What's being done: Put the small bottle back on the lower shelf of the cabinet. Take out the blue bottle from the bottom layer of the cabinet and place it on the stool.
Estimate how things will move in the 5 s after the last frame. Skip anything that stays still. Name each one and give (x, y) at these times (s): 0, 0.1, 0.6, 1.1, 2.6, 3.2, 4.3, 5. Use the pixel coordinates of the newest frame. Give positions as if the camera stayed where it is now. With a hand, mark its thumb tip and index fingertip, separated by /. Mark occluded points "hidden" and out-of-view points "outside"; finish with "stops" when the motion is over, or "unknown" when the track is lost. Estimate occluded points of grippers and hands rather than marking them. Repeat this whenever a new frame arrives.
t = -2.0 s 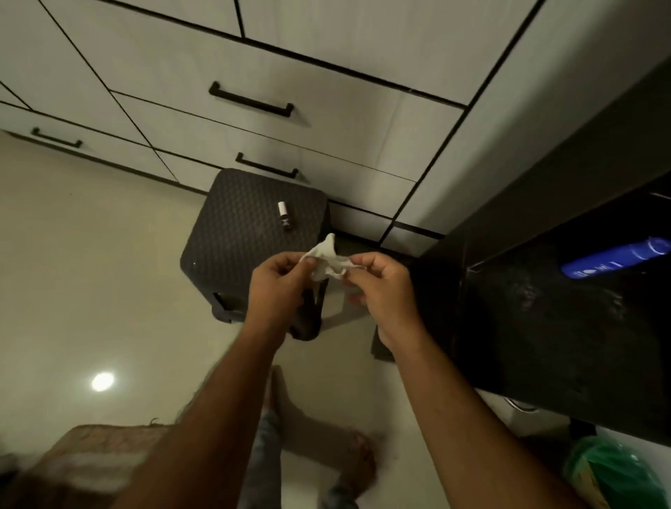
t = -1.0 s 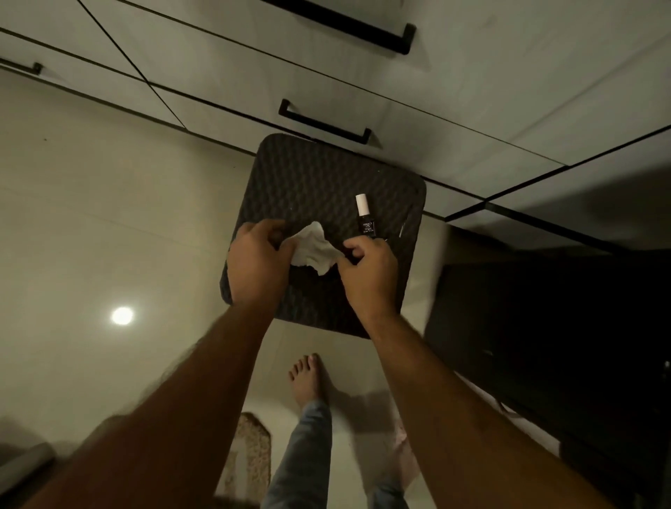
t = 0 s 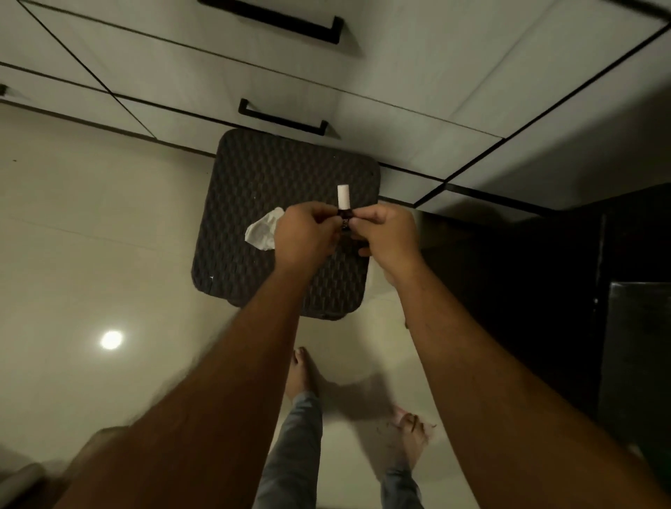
small dark nail polish bottle with white cap: (345, 209) (363, 220) outside outside outside stops
blue Nivea lotion bottle: outside outside outside outside outside outside outside (412, 316)
left hand: (336, 217)/(338, 210) (353, 230)/(356, 221) outside unknown
right hand: (354, 219)/(351, 213) (372, 234)/(371, 225) outside unknown

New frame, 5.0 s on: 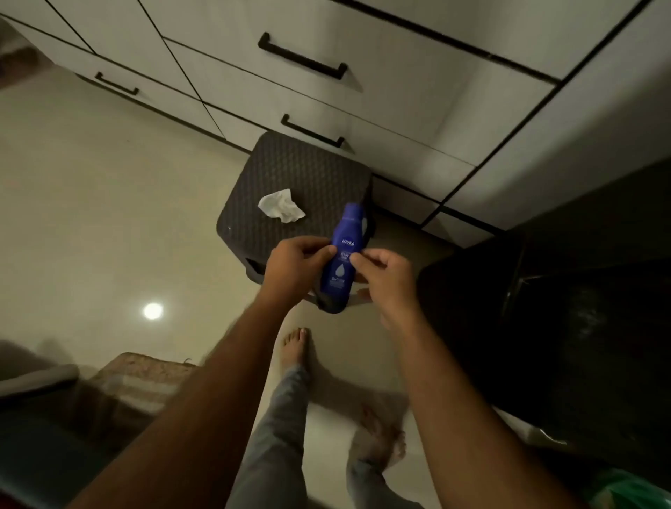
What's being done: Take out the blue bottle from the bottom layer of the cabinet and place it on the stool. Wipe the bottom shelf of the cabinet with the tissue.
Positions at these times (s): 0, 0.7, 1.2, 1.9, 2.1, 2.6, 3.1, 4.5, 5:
white tissue: (280, 207) (280, 207) (288, 210) (411, 276) (511, 338) outside (666, 381) outside outside
blue Nivea lotion bottle: (343, 258) (327, 190) stops
left hand: (332, 245)/(333, 238) (321, 196)/(319, 187) (281, 196)/(278, 192) (405, 265)/(403, 267) (510, 331)/(503, 334) (639, 355)/(640, 362) (621, 364)/(616, 365) (645, 348)/(638, 341) (626, 341)/(617, 329)
right hand: (352, 256)/(355, 252) (332, 190)/(336, 191) (339, 192)/(342, 189) (439, 264)/(434, 264) (531, 332)/(522, 328) outside (661, 396)/outside outside (653, 320)/outside

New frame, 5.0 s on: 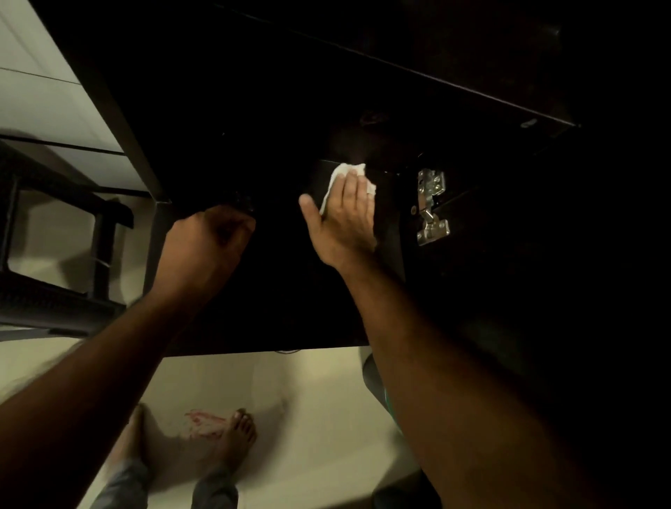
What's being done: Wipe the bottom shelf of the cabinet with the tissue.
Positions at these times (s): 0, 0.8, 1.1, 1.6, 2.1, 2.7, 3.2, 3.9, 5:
white tissue: (349, 178) (383, 240) (391, 295) (371, 312) (335, 316) (329, 306) (296, 310) (271, 270) (172, 246)
left hand: (249, 225)/(252, 216) (266, 242)/(270, 239) (266, 263)/(270, 259) (250, 299)/(249, 282) (223, 309)/(220, 274) (180, 292)/(182, 258) (164, 291)/(165, 256) (107, 301)/(104, 267) (41, 285)/(46, 253)
right hand: (305, 199)/(347, 176) (333, 258)/(385, 238) (344, 319)/(385, 293) (318, 353)/(365, 308) (277, 371)/(328, 312) (275, 355)/(321, 303) (240, 368)/(288, 306) (198, 306)/(272, 264) (103, 293)/(176, 243)

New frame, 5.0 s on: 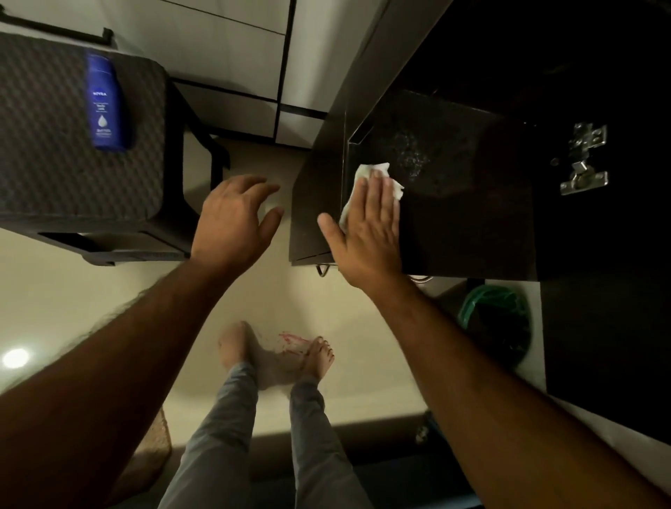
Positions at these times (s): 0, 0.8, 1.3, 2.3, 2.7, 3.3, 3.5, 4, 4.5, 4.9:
white tissue: (372, 182) (353, 155) (443, 173) (471, 135) (491, 133) (502, 127) (472, 117) (509, 130) (420, 111) (435, 110)
left hand: (282, 207)/(274, 182) (283, 198)/(276, 172) (327, 204)/(324, 177) (395, 212)/(389, 178) (402, 206)/(395, 170) (397, 205)/(394, 170) (389, 207)/(388, 172) (378, 208)/(376, 175) (358, 204)/(353, 172) (348, 203)/(344, 171)
right hand: (323, 217)/(365, 180) (316, 187)/(344, 148) (401, 198)/(435, 172) (435, 164)/(460, 132) (458, 157)/(484, 128) (459, 122)/(498, 116) (435, 140)/(464, 107) (473, 121)/(511, 119) (389, 140)/(409, 102) (392, 123)/(429, 100)

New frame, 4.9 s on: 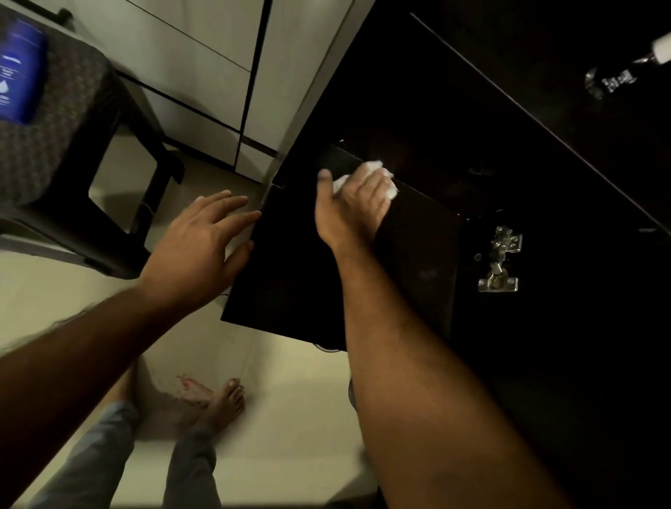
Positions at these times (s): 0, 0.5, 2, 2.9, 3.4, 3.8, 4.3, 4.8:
white tissue: (371, 177) (369, 182) (321, 168) (352, 243) (449, 275) (447, 338) (394, 325) (297, 224)
left hand: (250, 245)/(256, 210) (232, 236)/(239, 200) (222, 231)/(229, 198) (258, 250)/(266, 216) (301, 292)/(310, 259) (306, 297)/(317, 264) (267, 276)/(277, 242) (196, 246)/(206, 211)
right hand: (325, 177)/(369, 168) (321, 188)/(363, 171) (288, 213)/(293, 195) (310, 288)/(342, 247) (410, 283)/(448, 273) (405, 348)/(436, 339) (333, 343)/(382, 318) (251, 263)/(288, 225)

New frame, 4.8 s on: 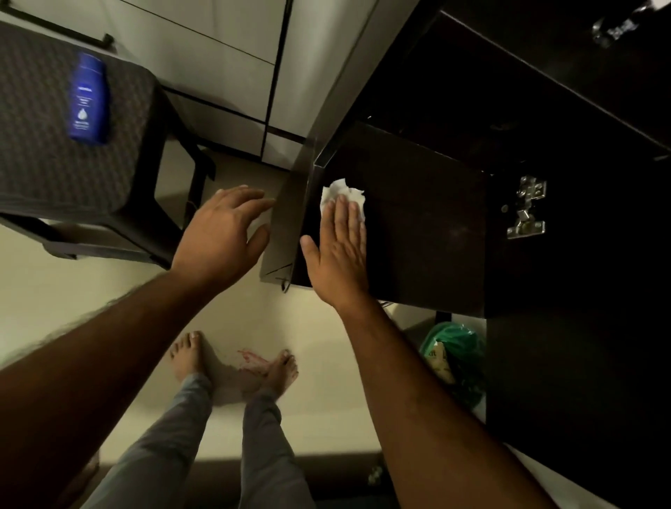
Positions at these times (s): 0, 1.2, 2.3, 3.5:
white tissue: (342, 197) (472, 235) (536, 161) (600, 150)
left hand: (268, 224)/(270, 195) (391, 234)/(394, 208) (410, 231)/(411, 195) (417, 238)/(410, 193)
right hand: (308, 235)/(333, 199) (480, 224)/(479, 222) (497, 210)/(534, 170) (533, 210)/(618, 160)

